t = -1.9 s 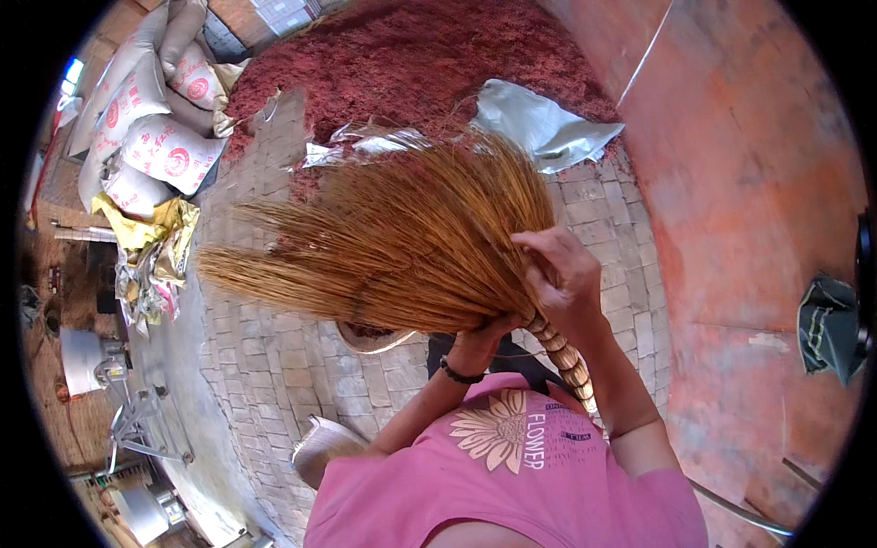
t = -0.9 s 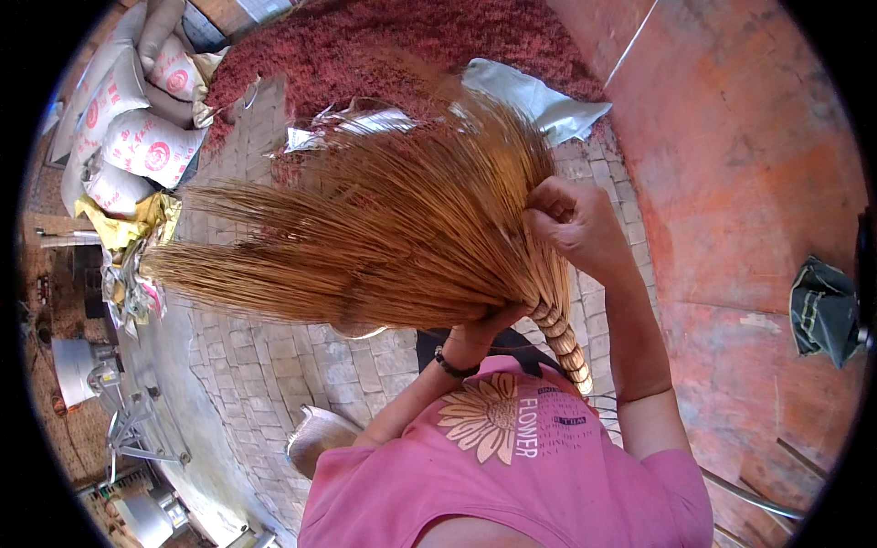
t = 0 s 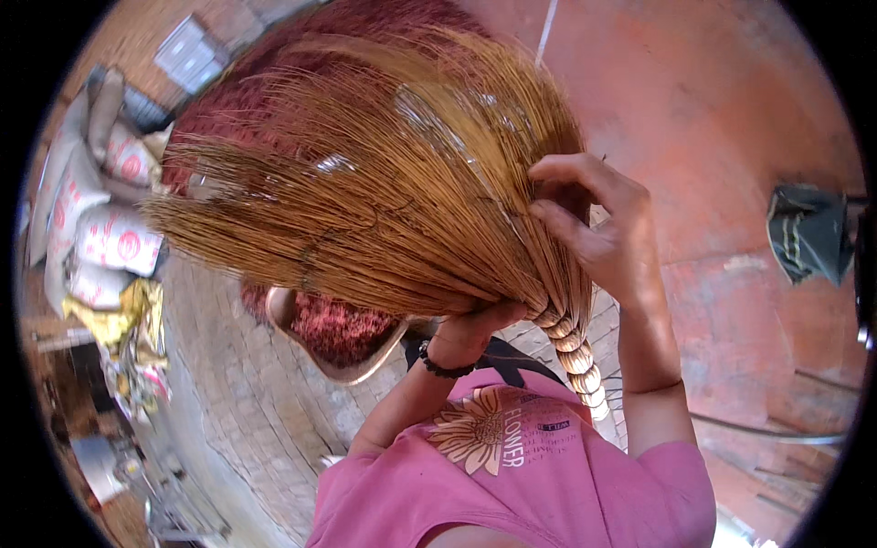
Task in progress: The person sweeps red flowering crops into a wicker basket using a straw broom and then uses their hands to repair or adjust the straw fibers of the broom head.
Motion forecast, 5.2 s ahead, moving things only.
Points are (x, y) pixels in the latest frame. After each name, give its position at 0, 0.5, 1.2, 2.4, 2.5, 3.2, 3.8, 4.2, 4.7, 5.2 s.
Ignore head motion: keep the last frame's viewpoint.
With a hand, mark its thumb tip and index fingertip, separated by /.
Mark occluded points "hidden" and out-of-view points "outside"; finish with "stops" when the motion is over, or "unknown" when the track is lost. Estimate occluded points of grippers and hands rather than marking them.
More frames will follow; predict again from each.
straw broom: (418, 212) (548, 176) (590, 162) (615, 173) (614, 174) (609, 189) (610, 190) (616, 178) (628, 182) (626, 180)
left hand: (517, 311)/(517, 270) (562, 331)/(583, 304) (466, 405)/(506, 398) (611, 243)/(646, 228) (611, 244)/(645, 229) (615, 262)/(639, 249) (613, 242)/(642, 237) (606, 233)/(642, 217) (613, 244)/(628, 232) (608, 236)/(638, 232)
right hand: (547, 208)/(551, 174) (636, 288)/(665, 216) (650, 254)/(657, 227) (634, 281)/(641, 249) (634, 280)/(640, 248) (630, 289)/(633, 257) (622, 302)/(633, 255) (631, 300)/(644, 249) (626, 308)/(639, 267) (629, 304)/(642, 255)

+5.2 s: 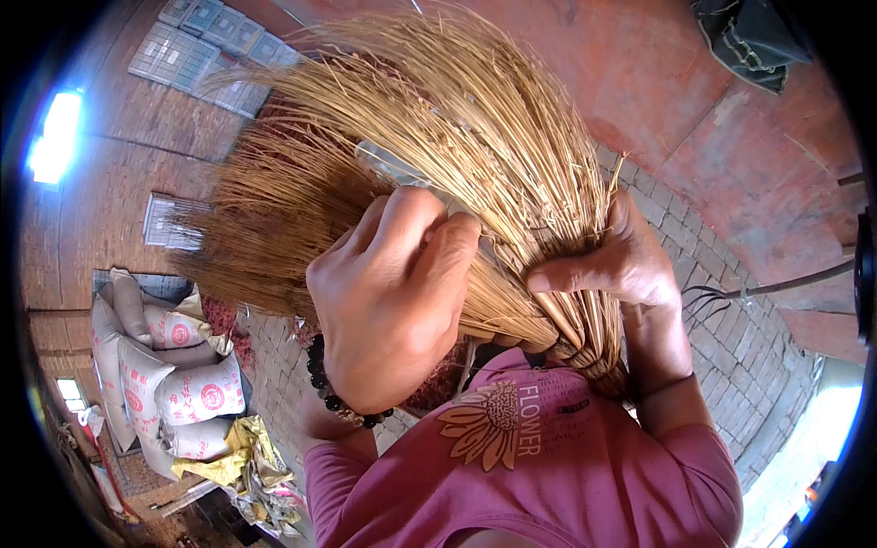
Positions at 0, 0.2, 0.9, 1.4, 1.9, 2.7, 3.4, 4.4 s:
straw broom: (436, 181) (439, 180) (440, 193) (437, 200) (442, 209) (450, 204) (441, 199) (423, 16)
left hand: (448, 243)/(463, 225) (458, 241)/(467, 224) (458, 262)/(456, 253) (457, 278)/(479, 255) (479, 284)/(480, 265) (462, 274)/(474, 254) (465, 265)/(468, 253) (355, 216)/(302, 166)
right hand: (530, 280)/(520, 223) (528, 277)/(522, 218) (524, 296)/(519, 250) (523, 293)/(518, 248) (522, 297)/(512, 251) (529, 275)/(519, 249) (518, 272)/(509, 242) (520, 47)/(514, 35)

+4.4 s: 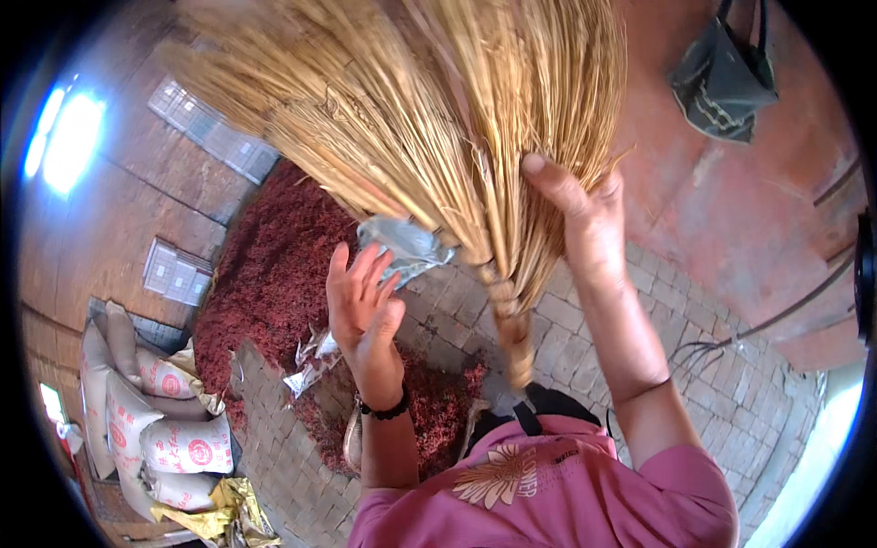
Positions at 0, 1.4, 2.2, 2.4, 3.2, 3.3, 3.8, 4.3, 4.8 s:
straw broom: (459, 130) (424, 280) (428, 293) (435, 293) (434, 275) stops
left hand: (389, 296)/(339, 246) (429, 349)/(440, 326) (436, 375)/(442, 360) (469, 383)/(446, 359) (465, 350)/(449, 335) (463, 350)/(448, 336) (460, 350)/(449, 336) (444, 352)/(447, 332) (443, 371)/(447, 329)
right hand: (533, 163)/(528, 149) (481, 383)/(474, 327) (491, 385)/(485, 341) (500, 400)/(489, 341) (524, 390)/(528, 374) (520, 391)/(522, 374) (507, 373)/(507, 354) (488, 361)/(503, 348) (494, 367)/(509, 349)

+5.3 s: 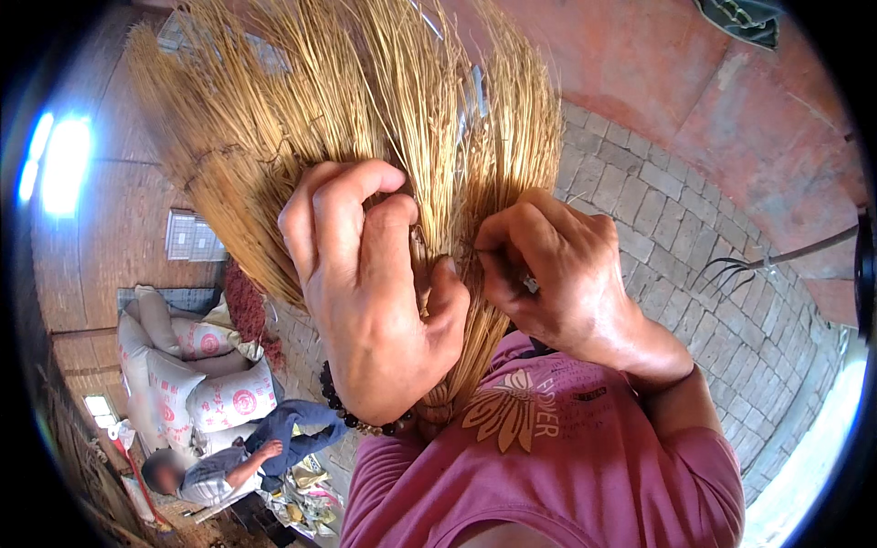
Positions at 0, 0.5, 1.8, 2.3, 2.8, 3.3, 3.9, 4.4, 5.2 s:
straw broom: (411, 167) (421, 161) (396, 156) (376, 219) (401, 229) (424, 247) (432, 222) (414, 208) (398, 184)
left hand: (421, 265)/(416, 206) (433, 263)/(429, 209) (451, 300)/(428, 224) (293, 339)/(282, 285) (377, 360)/(383, 279) (364, 381)/(377, 285) (351, 344)/(386, 265) (349, 349)/(371, 252) (363, 337)/(379, 232)
right hand: (503, 253)/(504, 238) (495, 254)/(494, 227) (504, 271)/(498, 262) (490, 301)/(482, 290) (498, 314)/(501, 305) (509, 326)/(514, 322) (514, 307)/(516, 305) (509, 298)/(500, 291) (508, 274)/(502, 260)

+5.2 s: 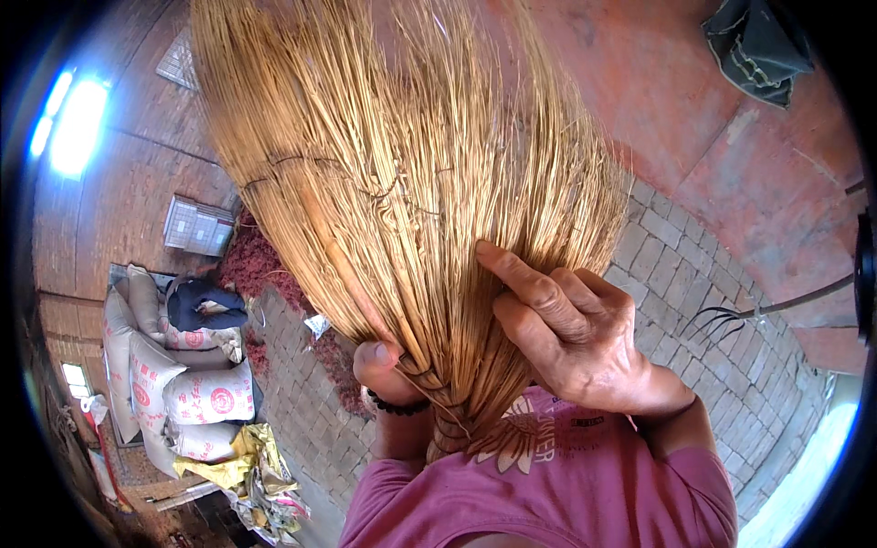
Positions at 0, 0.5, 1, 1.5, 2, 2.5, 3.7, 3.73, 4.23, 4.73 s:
straw broom: (432, 216) (424, 214) (428, 220) (425, 227) (427, 229) (423, 227) (439, 218) (439, 217) (446, 234) (455, 227)
left hand: (378, 360)/(404, 259) (360, 357)/(396, 257) (355, 359)/(377, 271) (362, 353)/(383, 286) (365, 358)/(387, 303) (359, 357)/(383, 313) (383, 343)/(398, 289) (386, 341)/(400, 299) (481, 342)/(483, 321) (490, 321)/(490, 288)
right hand: (526, 315)/(524, 302) (512, 313)/(507, 296) (509, 302)/(509, 290) (506, 314)/(507, 303) (506, 304)/(511, 296) (505, 302)/(507, 288) (528, 356)/(492, 305) (522, 349)/(487, 303) (515, 337)/(496, 308) (515, 335)/(498, 306)

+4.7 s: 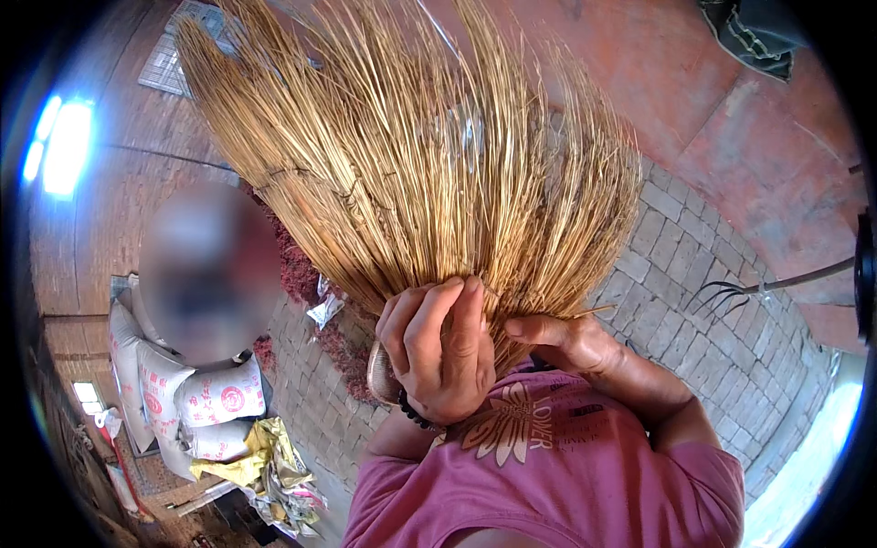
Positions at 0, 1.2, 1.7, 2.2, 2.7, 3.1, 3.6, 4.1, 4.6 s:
straw broom: (436, 216) (445, 222) (439, 228) (429, 227) (419, 221) (412, 224) (426, 230) (419, 249) (436, 244)
left hand: (476, 314)/(473, 281) (493, 296)/(473, 281) (486, 293)/(471, 278) (478, 294)/(461, 286) (469, 288)/(454, 289) (460, 310)/(444, 298) (427, 307)/(294, 273) (453, 305)/(322, 242) (320, 321)/(330, 269)
right hand: (506, 325)/(488, 295) (496, 335)/(479, 298) (492, 336)/(476, 299) (494, 327)/(479, 291) (491, 323)/(475, 288) (498, 330)/(482, 291) (506, 340)/(488, 296) (540, 354)/(507, 309) (539, 339)/(506, 299)

